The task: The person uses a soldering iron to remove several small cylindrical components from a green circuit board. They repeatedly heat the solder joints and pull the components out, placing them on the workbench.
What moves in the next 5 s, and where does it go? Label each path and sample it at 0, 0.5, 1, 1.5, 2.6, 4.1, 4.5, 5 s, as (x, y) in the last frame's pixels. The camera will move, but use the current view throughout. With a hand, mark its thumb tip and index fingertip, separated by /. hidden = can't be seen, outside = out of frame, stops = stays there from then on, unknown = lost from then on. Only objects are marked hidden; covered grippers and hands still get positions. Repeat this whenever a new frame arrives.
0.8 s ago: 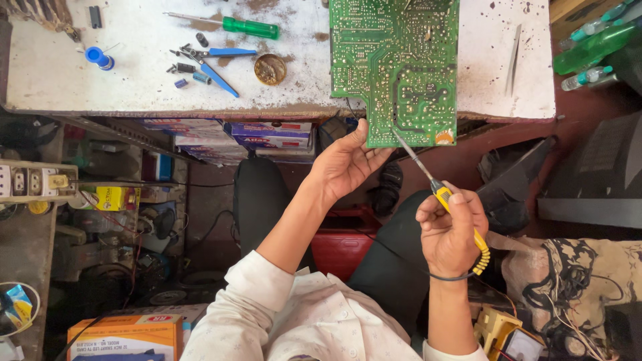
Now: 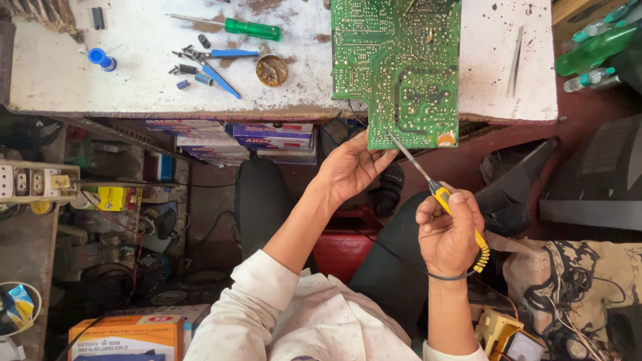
yellow-handled soldering iron: (441, 195) (439, 194) (442, 197) (439, 197) (438, 196) (511, 154) (521, 164) (539, 182)
small orange cylindrical capacitor: hidden hidden hidden hidden hidden (297, 125) (210, 69) (220, 57)
left hand: (371, 133)/(384, 128) (378, 133)/(388, 128) (374, 131)/(389, 129) (374, 131)/(387, 130) (374, 134)/(384, 129) (283, 134)/(284, 126) (197, 82)/(188, 73) (270, 102)/(261, 83)
right hand: (458, 196)/(443, 191) (457, 196)/(442, 191) (461, 198)/(445, 193) (455, 202)/(444, 192) (456, 198)/(442, 190) (528, 163)/(508, 165) (534, 176)/(516, 178) (569, 196)/(546, 181)

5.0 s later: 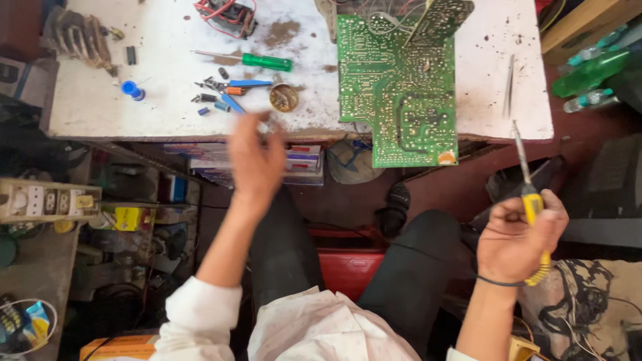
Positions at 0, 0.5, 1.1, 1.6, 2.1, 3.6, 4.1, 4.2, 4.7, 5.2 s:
yellow-handled soldering iron: (531, 201) (456, 163) (445, 256) (473, 260) (486, 259) (488, 253) (487, 254) (485, 256) stops
green and tan circuit board: (399, 88) (394, 90) (454, 127) (485, 168) (499, 162) (496, 161) (495, 160) (495, 158) (493, 163) (494, 169)
left hand: (278, 127)/(271, 111) (357, 108)/(336, 83) (481, 215)/(483, 180) (435, 222)/(423, 184) (446, 224)/(440, 190) (425, 217)/(418, 179) (438, 209)/(431, 176) (443, 203)/(433, 172) (449, 202)/(440, 173) (448, 206)/(441, 180)
right hand: (559, 214)/(537, 200) (406, 175)/(451, 147) (417, 233)/(458, 226) (436, 236)/(489, 231) (448, 229)/(504, 228) (450, 227)/(502, 227) (450, 229)/(503, 229) (450, 229)/(504, 229) (451, 230)/(503, 232) (454, 230)/(499, 235)

